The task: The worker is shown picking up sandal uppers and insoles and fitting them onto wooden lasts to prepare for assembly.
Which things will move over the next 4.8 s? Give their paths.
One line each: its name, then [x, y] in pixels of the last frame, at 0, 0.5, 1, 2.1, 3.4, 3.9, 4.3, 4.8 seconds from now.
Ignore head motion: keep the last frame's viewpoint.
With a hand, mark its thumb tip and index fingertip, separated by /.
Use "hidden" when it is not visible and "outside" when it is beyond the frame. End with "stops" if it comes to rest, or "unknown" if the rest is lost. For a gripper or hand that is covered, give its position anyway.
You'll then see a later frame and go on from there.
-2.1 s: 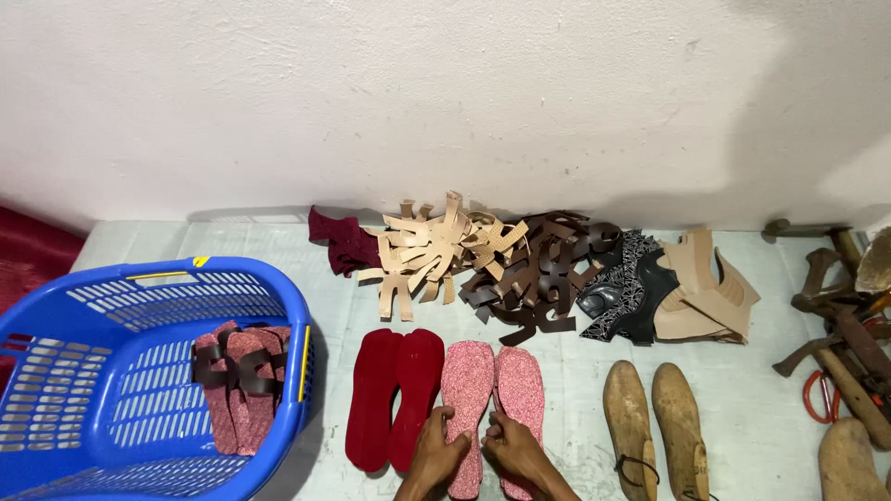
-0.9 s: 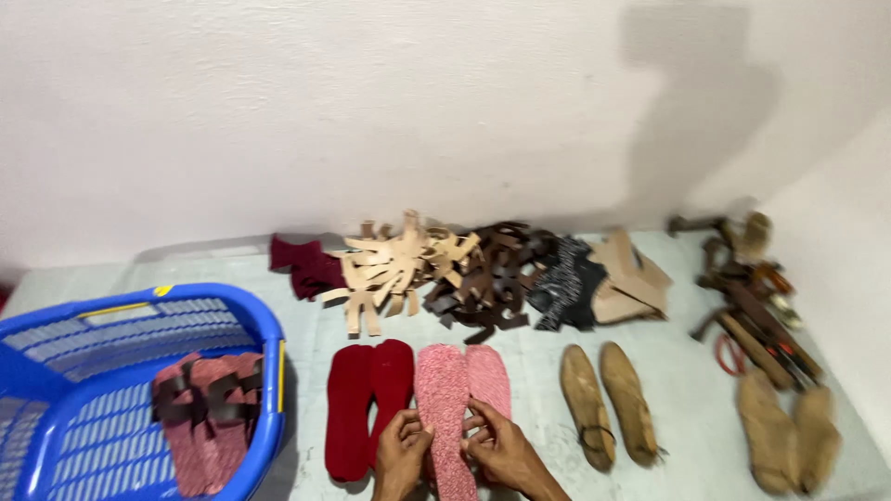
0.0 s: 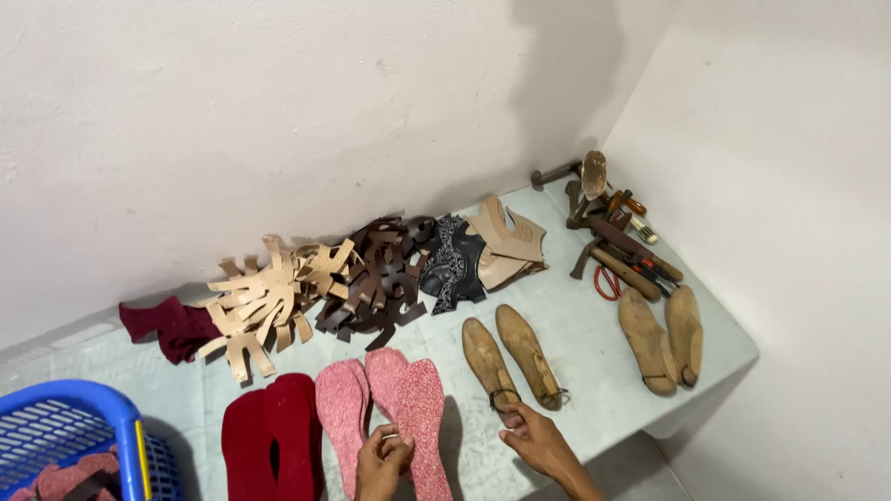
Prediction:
pink speckled insole: [423, 438] [443, 401] [442, 389] [434, 368] [416, 359] [406, 364] stops
wooden shoe last with black band: [490, 370] [489, 371] [487, 367] [458, 360] [439, 367] [429, 360] [430, 355] [420, 354]
left hand: [409, 441]/[401, 433] [431, 400]/[421, 397] [433, 391]/[422, 387] [440, 374]/[425, 356] [480, 376]/[432, 340] [472, 365]/[412, 329] [477, 367]/[412, 329] [458, 358]/[395, 319]
right hand: [500, 433]/[509, 410] [499, 389]/[505, 351] [483, 368]/[505, 324] [464, 373]/[466, 316] [450, 394]/[446, 328] [449, 373]/[449, 328] [450, 383]/[445, 323] [452, 390]/[444, 323]

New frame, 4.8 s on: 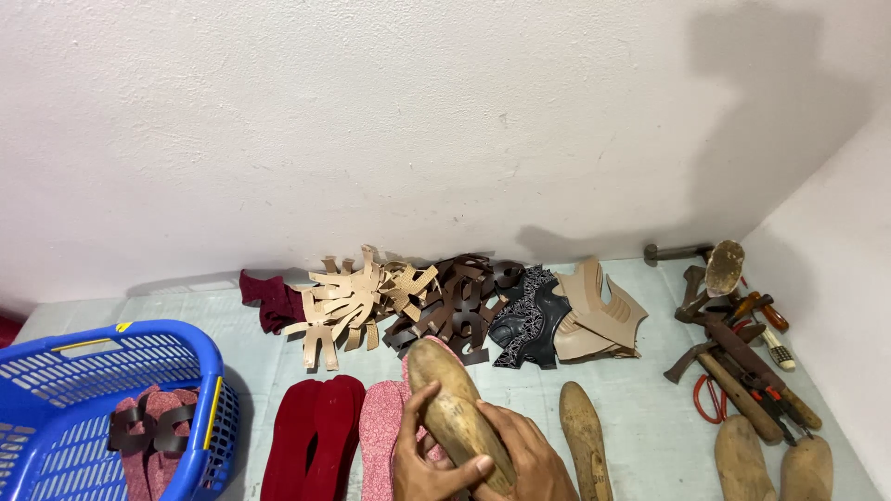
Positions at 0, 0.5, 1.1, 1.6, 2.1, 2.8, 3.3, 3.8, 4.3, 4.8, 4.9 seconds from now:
pink speckled insole: [432, 438] [417, 410] [445, 393] [433, 389] [435, 391] [452, 411] [450, 402] [440, 404] [454, 402] [457, 388] [457, 385]
wooden shoe last with black band: [458, 419] [438, 410] [421, 407] [407, 402] [393, 401] [433, 431] [436, 429] [427, 428] [435, 420] [437, 406] [437, 404]
left hand: [484, 454]/[438, 381] [425, 417]/[380, 372] [392, 412]/[360, 373] [398, 419]/[344, 385] [376, 413]/[329, 386] [389, 425]/[389, 389] [408, 443]/[387, 387] [426, 452]/[391, 399] [425, 439]/[411, 410] [423, 413]/[409, 392] [422, 414]/[403, 392]
right hand: [473, 479]/[487, 402] [465, 489]/[487, 414] [506, 469]/[509, 433] [499, 460]/[506, 433] [510, 456]/[510, 453] [513, 431]/[505, 434] [500, 434]/[494, 434] [497, 402]/[497, 409] [471, 330]/[482, 318] [466, 314]/[480, 298] [472, 306]/[480, 295]

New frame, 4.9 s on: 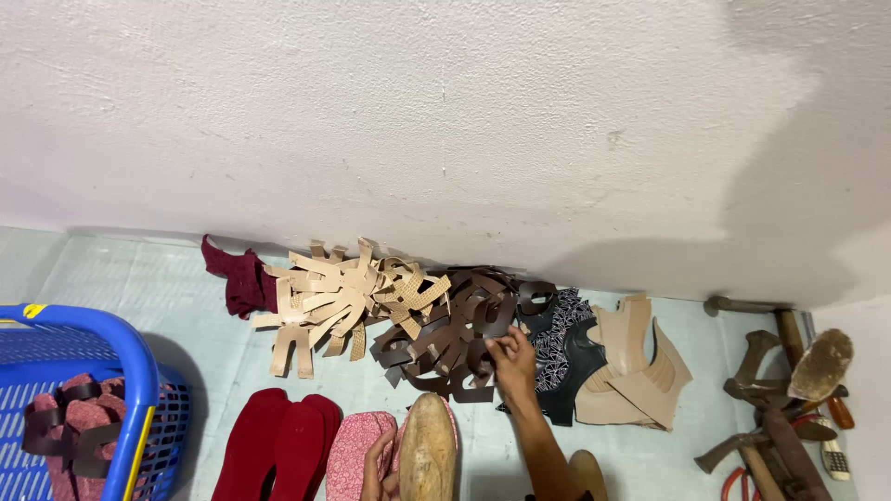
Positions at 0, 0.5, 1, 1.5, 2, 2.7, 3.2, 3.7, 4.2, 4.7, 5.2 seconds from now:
pink speckled insole: [455, 438] [426, 440] [443, 470] outside outside outside outside outside outside outside outside
wooden shoe last with black band: [427, 459] outside outside outside outside outside outside outside outside outside outside
dark brown H-shaped sandal upper: [493, 334] [487, 446] outside outside outside outside outside outside outside outside outside
left hand: [408, 477]/[388, 431] outside/[407, 455] outside/[356, 474] outside outside outside outside outside outside outside outside
right hand: [489, 340]/[500, 325] [509, 460]/[498, 422] outside outside outside outside outside outside outside outside outside

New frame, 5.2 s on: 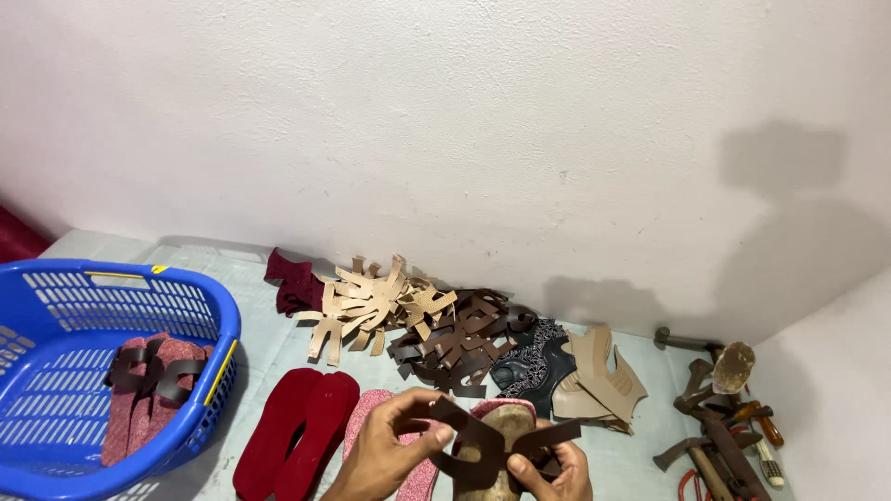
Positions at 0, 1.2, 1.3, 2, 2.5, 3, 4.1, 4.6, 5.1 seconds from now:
pink speckled insole: [503, 405] [493, 427] [493, 426] [479, 425] [483, 422] [478, 434] outside [478, 492] [467, 480]
wooden shoe last with black band: [491, 470] [487, 466] [487, 465] [474, 465] [482, 456] [475, 459] outside [478, 498] [467, 488]
dark brown H-shaped sandal upper: [501, 451] [498, 473] [496, 473] [482, 466] [491, 462] [492, 468] hidden outside outside
left hand: [449, 431]/[447, 410] [459, 428]/[469, 438] [461, 429]/[471, 435] [457, 420]/[465, 433] [491, 477]/[472, 430] [477, 470]/[471, 435] unknown
right hand: [514, 457]/[519, 429] [518, 473]/[504, 450] [510, 472]/[497, 440] [496, 475]/[495, 447] [486, 475]/[493, 436] [486, 489]/[497, 431] outside outside outside/[507, 462]

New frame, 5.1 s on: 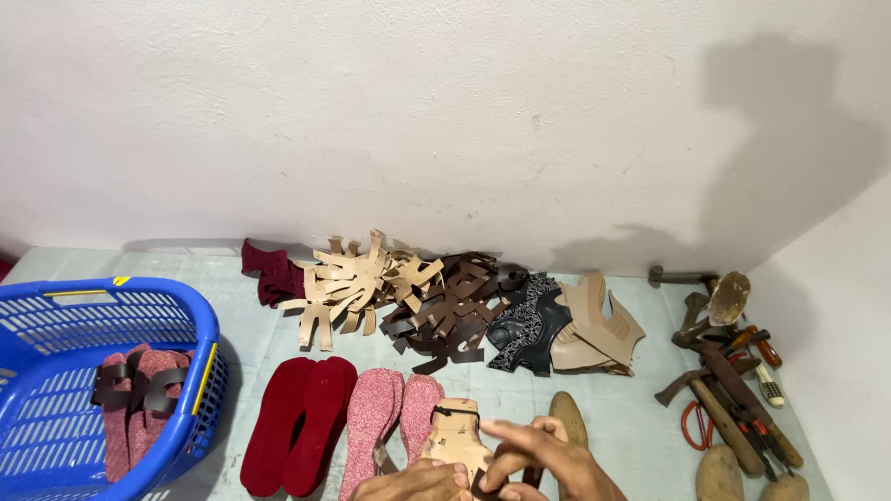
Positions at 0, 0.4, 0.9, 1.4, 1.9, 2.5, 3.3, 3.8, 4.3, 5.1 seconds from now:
pink speckled insole: [454, 448] [466, 455] [449, 422] [398, 397] [453, 447] [469, 474] hidden hidden hidden [474, 488]
wooden shoe last with black band: [454, 456] [466, 473] [456, 445] [461, 440] [461, 464] [469, 483] [446, 442] [441, 448] [439, 444] hidden
dark brown H-shaped sandal upper: [483, 483] [491, 475] [474, 454] [441, 407] [490, 453] [483, 455] [447, 414] [444, 425] [436, 423] hidden
left hand: [461, 500]/[461, 476] [446, 470]/[451, 439] [458, 455]/[450, 427] [421, 414]/[414, 401] [452, 478]/[445, 446] [456, 474]/[463, 452] [441, 390]/[445, 386] [452, 405]/[443, 406] [434, 406]/[438, 399] unknown
right hand: [502, 488]/[491, 426] [485, 495]/[503, 426] [449, 482]/[484, 376] [499, 448]/[518, 387] [497, 425]/[492, 435] [500, 456]/[488, 450] [442, 439]/[464, 378] [439, 444]/[476, 376] [475, 430]/[478, 411] [507, 499]/[511, 500]

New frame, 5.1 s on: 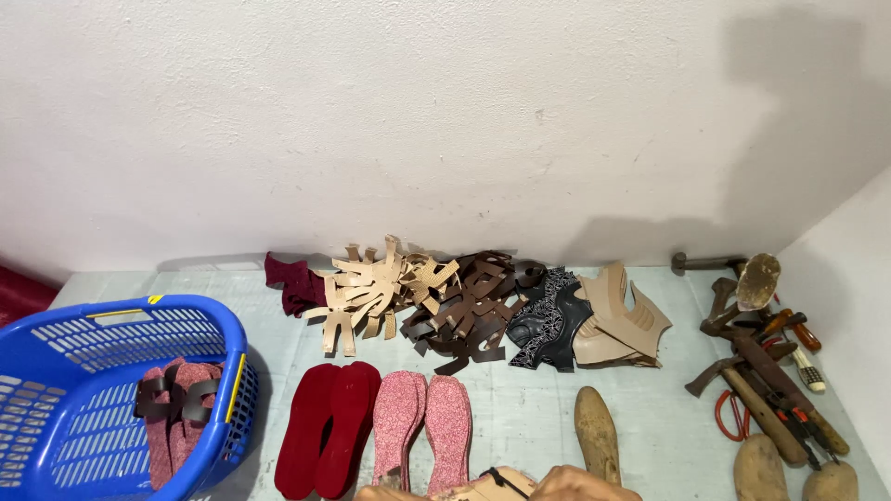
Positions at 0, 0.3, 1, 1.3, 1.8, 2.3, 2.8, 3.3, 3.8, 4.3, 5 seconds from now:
pink speckled insole: [490, 490] [486, 496] [453, 490] [441, 451] [423, 394] [425, 382] hidden hidden hidden hidden hidden
wooden shoe last with black band: hidden hidden [457, 495] [492, 477] [480, 449] [474, 435] [456, 355] [447, 354] [471, 374] [476, 380] [463, 446]
dark brown H-shaped sandal upper: hidden hidden hidden [471, 469] [454, 424] [449, 415] [422, 401] [423, 409] [423, 411] [424, 406] [417, 412]
right hand: [523, 499]/[528, 500] outside [497, 493]/[488, 444] [499, 490]/[517, 417] [470, 470]/[514, 366] [494, 477]/[492, 362] [469, 450]/[482, 414] [466, 420]/[473, 419] [480, 420]/[477, 412] [468, 414]/[495, 392] [542, 421]/[530, 419]

